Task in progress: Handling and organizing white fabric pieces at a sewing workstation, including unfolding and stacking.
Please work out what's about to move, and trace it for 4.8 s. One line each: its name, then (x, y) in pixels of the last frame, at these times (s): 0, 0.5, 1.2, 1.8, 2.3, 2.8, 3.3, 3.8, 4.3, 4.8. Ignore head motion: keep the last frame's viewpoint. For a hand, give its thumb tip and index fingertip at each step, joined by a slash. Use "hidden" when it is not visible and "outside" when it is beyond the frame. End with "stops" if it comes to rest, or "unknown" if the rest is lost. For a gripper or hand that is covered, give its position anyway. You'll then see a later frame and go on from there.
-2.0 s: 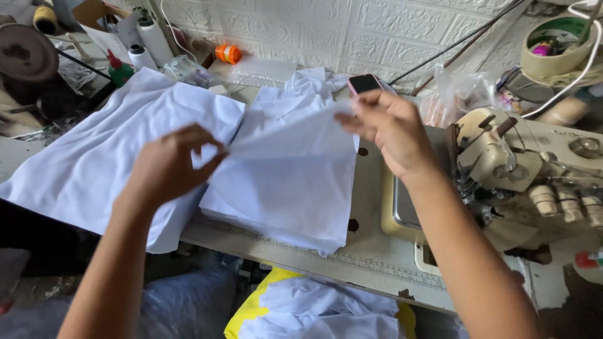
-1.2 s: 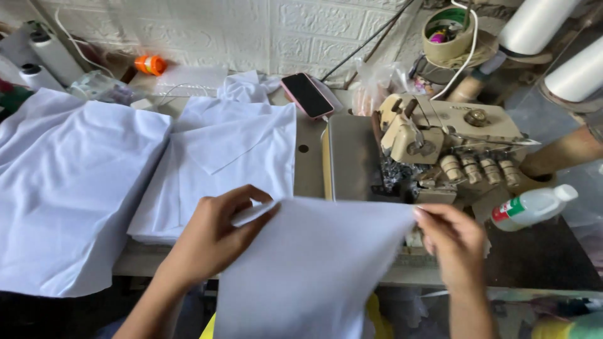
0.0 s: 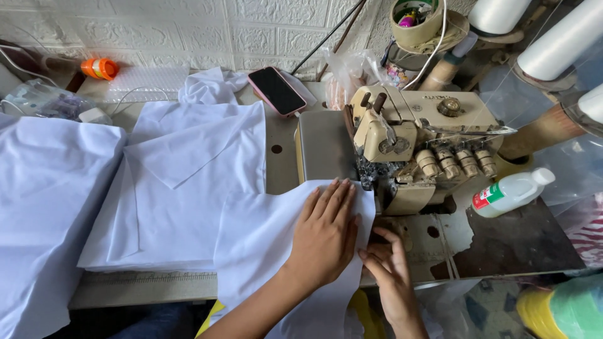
white fabric piece: (278, 259) (302, 275) (344, 267) (346, 255) (325, 193) (353, 262) (402, 275) (304, 307) (302, 297) (279, 268)
left hand: (357, 219)/(354, 188) (332, 218)/(306, 175) (340, 300)/(347, 275) (335, 308)/(349, 274) (343, 216)/(343, 188) (359, 336)/(387, 307) (368, 267)/(371, 245) (298, 224)/(303, 231) (275, 241)/(271, 247) (230, 225)/(224, 232)
right hand: (364, 254)/(373, 232) (362, 290)/(360, 283) (382, 301)/(383, 301) (387, 281)/(385, 286) (381, 192)/(382, 192) (394, 213)/(380, 222) (435, 234)/(418, 234) unknown

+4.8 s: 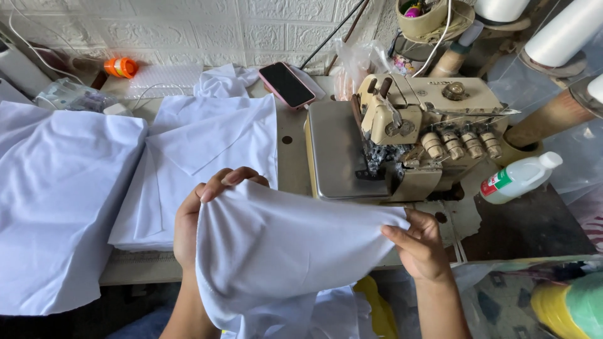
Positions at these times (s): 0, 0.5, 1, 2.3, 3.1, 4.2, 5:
white fabric piece: (283, 247) (295, 248) (294, 251) (287, 227) (303, 227) (355, 251) (331, 197)
left hand: (236, 204)/(231, 211) (238, 203)/(232, 213) (228, 203)/(223, 215) (369, 211)/(365, 178) (366, 202)/(335, 159) (349, 289)/(351, 289) (338, 224)/(341, 211)
right hand: (388, 234)/(388, 224) (399, 236)/(401, 235) (417, 234)/(416, 230) (381, 194)/(385, 176) (366, 269)/(361, 269) (388, 291)/(390, 295) (383, 189)/(380, 190)

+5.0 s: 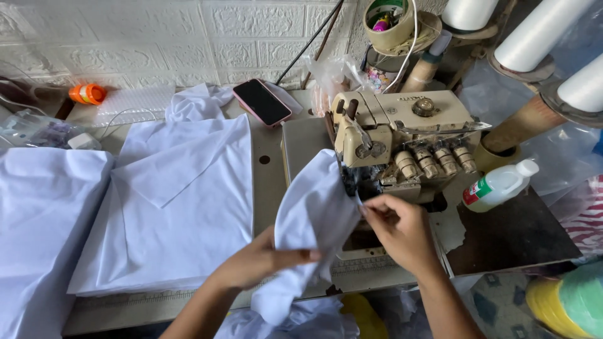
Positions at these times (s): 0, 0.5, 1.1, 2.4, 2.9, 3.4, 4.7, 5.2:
white fabric piece: (309, 226) (307, 227) (366, 308) (314, 301) (314, 237) (315, 233) (327, 260) (304, 277)
left hand: (316, 257)/(321, 240) (323, 272)/(325, 269) (341, 306)/(341, 271) (239, 263)/(245, 265) (318, 162)/(312, 167) (353, 223)/(336, 177) (297, 241)/(281, 228) (252, 248)/(248, 236)
right hand: (363, 213)/(360, 213) (362, 230)/(342, 211) (390, 268)/(382, 278) (388, 290)/(369, 266) (360, 256)/(352, 233) (363, 248)/(372, 214) (415, 302)/(347, 303) unknown

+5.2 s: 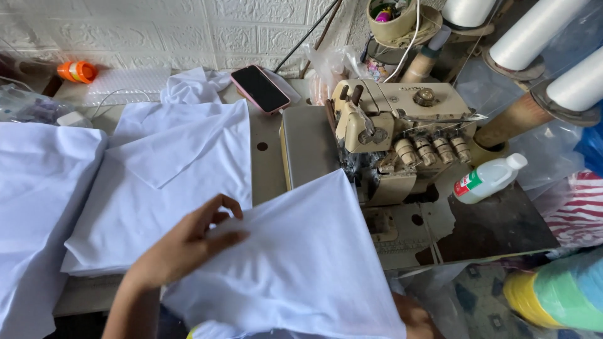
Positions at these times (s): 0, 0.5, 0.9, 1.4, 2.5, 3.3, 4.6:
white fabric piece: (297, 264) (290, 231) (282, 235) (309, 247) (273, 212) (292, 307) outside
left hand: (245, 234)/(242, 223) (240, 203)/(238, 220) (230, 203)/(240, 232) (274, 273)/(281, 249) (260, 262)/(255, 263) outside/(254, 310) (217, 254)/(222, 253)

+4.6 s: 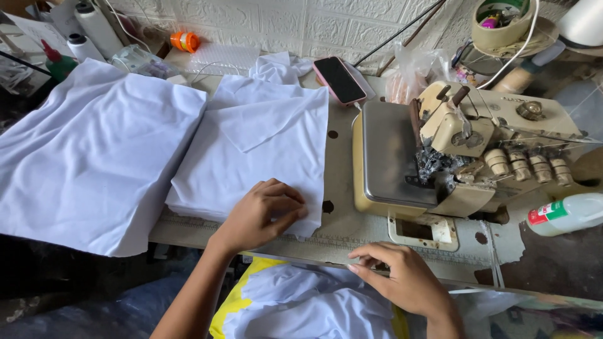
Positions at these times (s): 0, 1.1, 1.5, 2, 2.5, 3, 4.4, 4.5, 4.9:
white fabric piece: (259, 155) (258, 155) (260, 155) (258, 154) (260, 152) (260, 154) (368, 261) (352, 248) (342, 235)
left hand: (304, 215)/(304, 216) (302, 213)/(299, 212) (299, 217)/(296, 216) (299, 209)/(297, 210) (289, 186)/(290, 191) (291, 179)/(292, 185) (289, 190)/(274, 213) (296, 178)/(282, 192) (437, 234)/(430, 189)
right hand: (352, 271)/(350, 262) (343, 256)/(338, 246) (337, 253)/(329, 239) (315, 247)/(304, 222) (314, 249)/(304, 225) (306, 184)/(295, 172) (503, 214)/(504, 205) (452, 208)/(453, 204) (438, 195)/(434, 189)

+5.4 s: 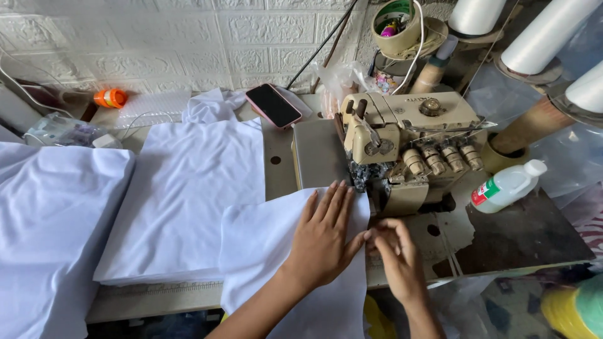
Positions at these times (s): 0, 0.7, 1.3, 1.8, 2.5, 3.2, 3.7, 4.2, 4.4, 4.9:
white fabric piece: (287, 259) (310, 273) (346, 272) (346, 257) (317, 183) (378, 269) outside (316, 300) (348, 324) (281, 262)
left hand: (370, 233)/(352, 189) (318, 235)/(283, 204) (335, 300)/(343, 295) (342, 304)/(348, 271) (319, 199)/(318, 189) (363, 272)/(366, 237) (282, 333)/(288, 335) (301, 236)/(309, 229) (330, 261)/(341, 254) (202, 208)/(213, 204)
right hand: (374, 235)/(373, 229) (372, 291)/(372, 285) (383, 310)/(383, 311) (385, 279)/(381, 281) (376, 204)/(376, 204) (393, 230)/(387, 245) outside/(508, 319) (383, 286)/(381, 295) (404, 261)/(361, 250) (374, 231)/(377, 232)

